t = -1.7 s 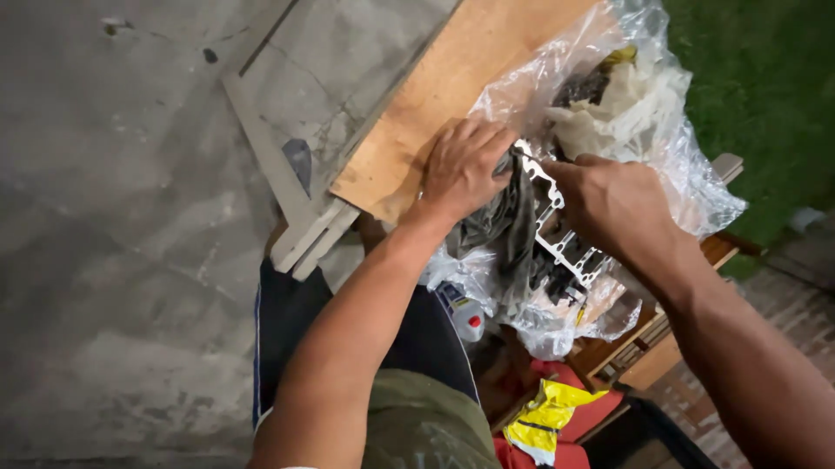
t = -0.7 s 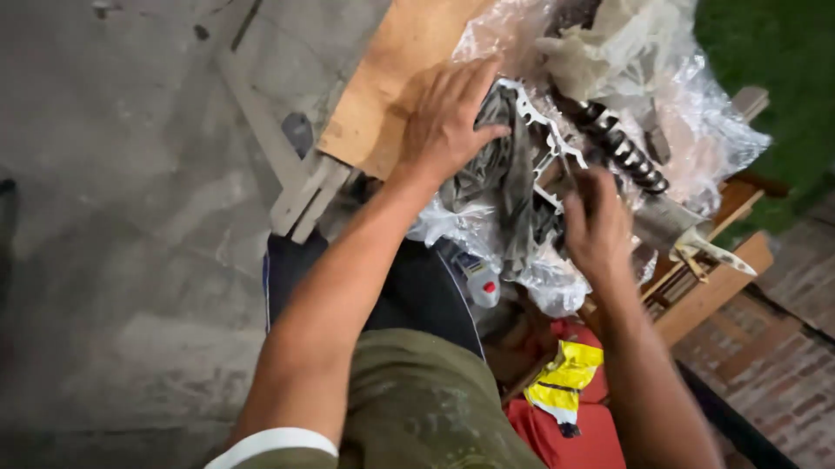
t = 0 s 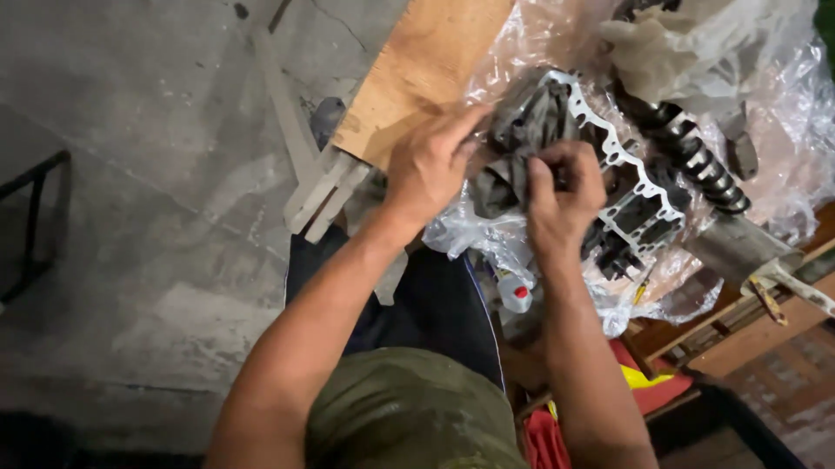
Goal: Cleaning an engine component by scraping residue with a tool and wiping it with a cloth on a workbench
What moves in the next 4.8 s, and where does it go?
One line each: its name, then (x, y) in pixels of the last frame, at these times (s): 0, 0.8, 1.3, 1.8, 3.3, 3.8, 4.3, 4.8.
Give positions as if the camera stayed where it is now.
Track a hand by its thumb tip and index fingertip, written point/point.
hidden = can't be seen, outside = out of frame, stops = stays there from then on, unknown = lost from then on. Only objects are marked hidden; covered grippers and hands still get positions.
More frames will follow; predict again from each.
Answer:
dirty grey rag: (522, 146) (606, 180) (584, 174) (559, 145) (543, 142) (528, 138) (538, 138) (534, 154)
green-handled screwdriver: (688, 190) (772, 189) (642, 210) hidden hidden hidden hidden hidden
aluminium ladder-shaped engine component: (611, 169) (611, 169) (611, 169) (611, 169) (608, 153) (596, 166) (606, 163) (609, 199)
left hand: (473, 150)/(494, 114) (509, 157)/(516, 109) (551, 215)/(549, 195) (493, 143)/(491, 136) (497, 119)/(559, 70) (492, 128)/(562, 72) (497, 141)/(562, 74) (498, 148)/(564, 79)
right hand: (531, 157)/(542, 156) (683, 212)/(697, 184) (619, 210)/(621, 170) (564, 205)/(588, 175) (568, 179)/(554, 151) (584, 171)/(564, 159) (577, 185)/(566, 161) (596, 159)/(559, 129)

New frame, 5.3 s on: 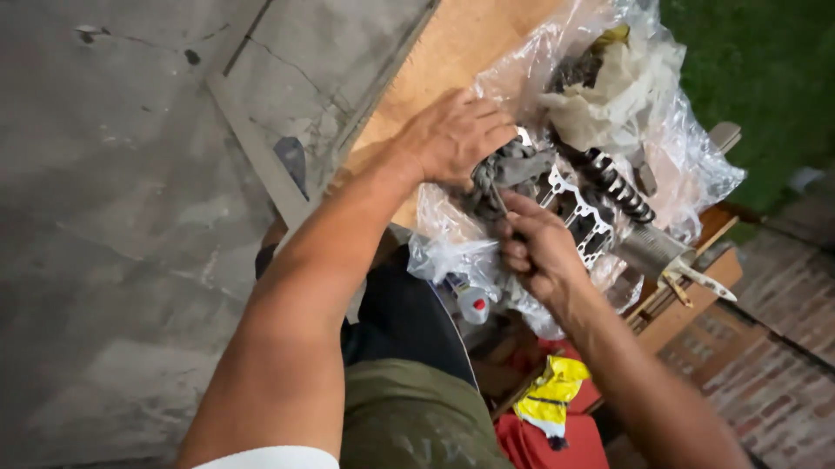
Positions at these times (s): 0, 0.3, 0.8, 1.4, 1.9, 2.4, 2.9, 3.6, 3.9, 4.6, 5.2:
dirty grey rag: (509, 172) (506, 179) (510, 170) (514, 165) (514, 192) (537, 182) (514, 163) (524, 153) (540, 174) (537, 212) (554, 203)
green-handled screwdriver: (506, 215) hidden hidden hidden (547, 205) hidden hidden hidden hidden hidden (612, 211)
aluminium ladder-shaped engine component: (561, 202) (562, 202) (564, 198) (567, 193) (550, 185) (537, 196) (547, 198) (546, 196) (543, 191) (532, 199) (535, 199)
left hand: (473, 168)/(514, 129) (467, 166)/(515, 125) (470, 177)/(517, 126) (471, 180)/(517, 127) (463, 171)/(515, 127) (468, 182)/(509, 122) (480, 177)/(507, 125) (489, 192)/(507, 125) (498, 186)/(516, 124) (478, 195)/(516, 112) (496, 196)/(531, 133)
right hand: (507, 218)/(498, 191) (517, 215)/(503, 180) (529, 193)/(521, 194) (521, 196)/(508, 190) (548, 215)/(537, 197) (580, 193)/(582, 192) (494, 178)/(504, 160) (471, 187)/(482, 162) (533, 187)/(543, 175) (559, 209)/(569, 204) (580, 205)/(583, 210)

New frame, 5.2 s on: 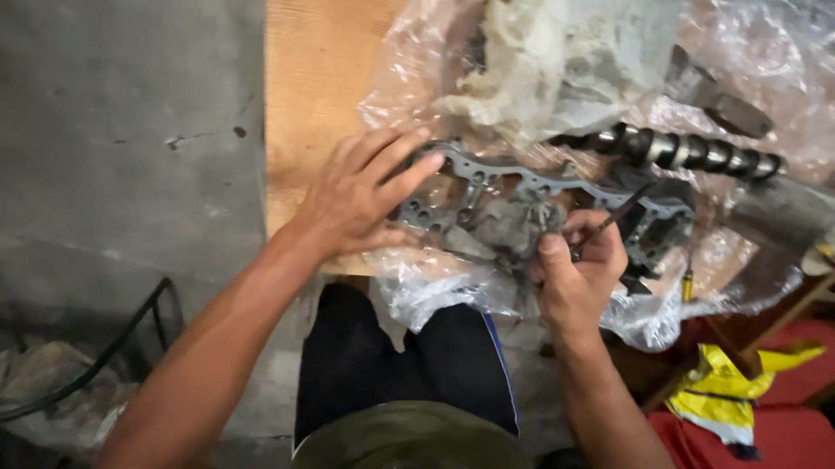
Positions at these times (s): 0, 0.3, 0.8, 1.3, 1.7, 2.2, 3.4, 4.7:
dirty grey rag: (511, 232) (520, 268) (516, 305) (455, 284) (451, 263) (435, 230) (431, 211) (416, 239)
green-handled screwdriver: (603, 227) (609, 254) (595, 297) (543, 293) (496, 317) hidden (489, 243) (407, 210)
left hand: (424, 243)/(437, 160) (507, 309)/(500, 231) (484, 322)/(465, 298) (410, 232)/(419, 229) (437, 273)/(443, 258) (416, 225)/(387, 189) (412, 237)/(408, 135) (399, 222)/(417, 149)
right hand: (544, 230)/(562, 229) (555, 272)/(564, 252) (540, 301)/(554, 275) (500, 312)/(513, 287) (481, 316)/(473, 277) (454, 261)/(463, 235) (438, 193)/(459, 194) (424, 180)/(407, 167)

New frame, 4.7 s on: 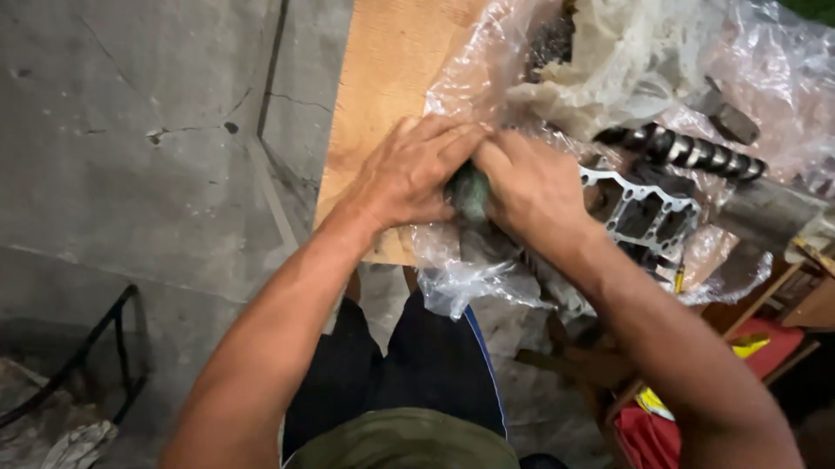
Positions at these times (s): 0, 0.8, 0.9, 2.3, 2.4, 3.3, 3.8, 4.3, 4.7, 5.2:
dirty grey rag: (480, 221) (505, 215) (500, 209) (501, 205) (502, 205) (491, 208) (500, 231) (497, 219) (487, 228) (494, 236)
green-handled screwdriver: (472, 193) (598, 229) (598, 215) (586, 222) (617, 231) (539, 249) (519, 187) (579, 174) (562, 204) (554, 227)
left hand: (455, 207)/(484, 134) (470, 211)/(485, 132) (472, 210)/(485, 132) (469, 217)/(491, 156) (464, 216)/(489, 155) (468, 214)/(475, 159) (467, 213)/(469, 166) (480, 217)/(473, 165) (478, 217)/(472, 165) (468, 215)/(470, 166)
right hand: (490, 164)/(476, 151) (550, 178)/(557, 185) (543, 175)/(555, 179) (545, 185)/(537, 170) (572, 193)/(565, 178) (504, 201)/(494, 188) (499, 168)/(513, 171) (520, 159)/(526, 154) (519, 167)/(523, 162) (521, 199)/(512, 189)

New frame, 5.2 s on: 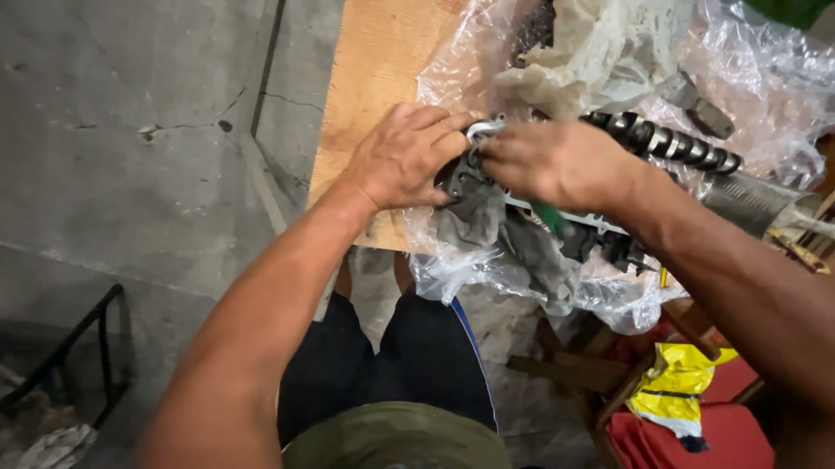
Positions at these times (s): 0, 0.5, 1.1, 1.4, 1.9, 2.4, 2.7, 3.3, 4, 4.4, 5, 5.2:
dirty grey rag: (483, 215) (488, 205) (476, 203) (478, 185) (481, 201) (479, 200) (484, 200) (481, 188) (479, 191) (477, 198) (474, 192) (472, 185)
green-handled screwdriver: (540, 206) (548, 118) (501, 174) (493, 191) (568, 213) (541, 185) (572, 204) (559, 208) (552, 211) (553, 194) (523, 225) (497, 251)
left hand: (458, 199)/(460, 149) (459, 202)/(461, 149) (455, 204)/(469, 144) (459, 200)/(471, 137) (460, 210)/(473, 127) (461, 204)/(472, 134) (460, 208)/(470, 133) (457, 207)/(474, 129) (460, 209)/(476, 126) (452, 205)/(472, 136) (451, 206)/(467, 145) (452, 206)/(468, 142)
right hand: (508, 178)/(500, 170) (492, 146)/(496, 136) (491, 181)/(497, 178) (480, 197)/(483, 187) (535, 192)/(531, 185) (500, 179)/(499, 174) (536, 190)/(527, 200) (524, 188)/(522, 195) (515, 188)/(516, 188) (507, 177)/(508, 182) (481, 191)/(483, 200) (462, 203)/(473, 203)

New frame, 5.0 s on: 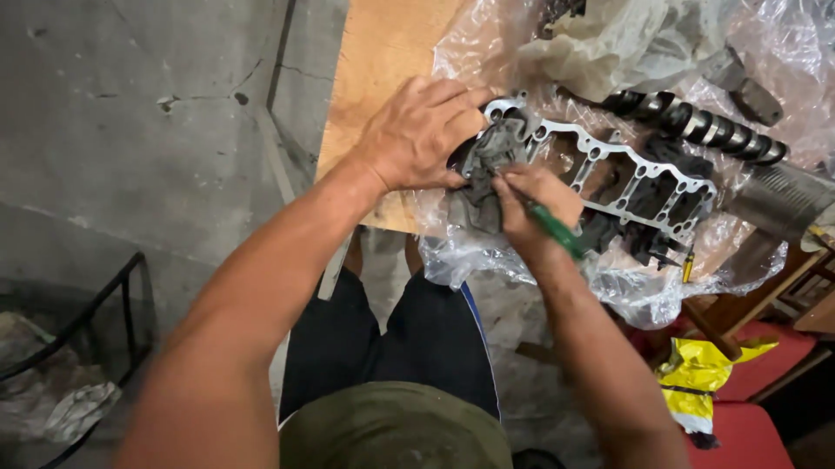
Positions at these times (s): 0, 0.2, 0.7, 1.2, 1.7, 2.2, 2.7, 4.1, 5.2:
dirty grey rag: (488, 176) (485, 168) (500, 203) (496, 186) (519, 218) (487, 200) (508, 194) (505, 212) (494, 212)
green-handled screwdriver: (538, 212) (507, 239) (551, 109) (632, 192) (567, 235) (506, 151) (626, 185) (525, 111) (567, 148)
left hand: (463, 189)/(483, 125) (464, 189)/(483, 122) (465, 181)/(484, 121) (466, 193)/(493, 103) (463, 194)/(482, 119) (465, 192)/(476, 124) (462, 192)/(474, 125) (461, 192)/(492, 111) (465, 190)/(489, 117)
right hand: (495, 175)/(497, 185) (473, 188)/(484, 188) (494, 139)/(500, 145) (575, 187)/(581, 166) (548, 223)/(554, 217) (495, 169)/(510, 146) (583, 169)/(568, 164) (484, 137)/(500, 157) (520, 147)/(506, 152)

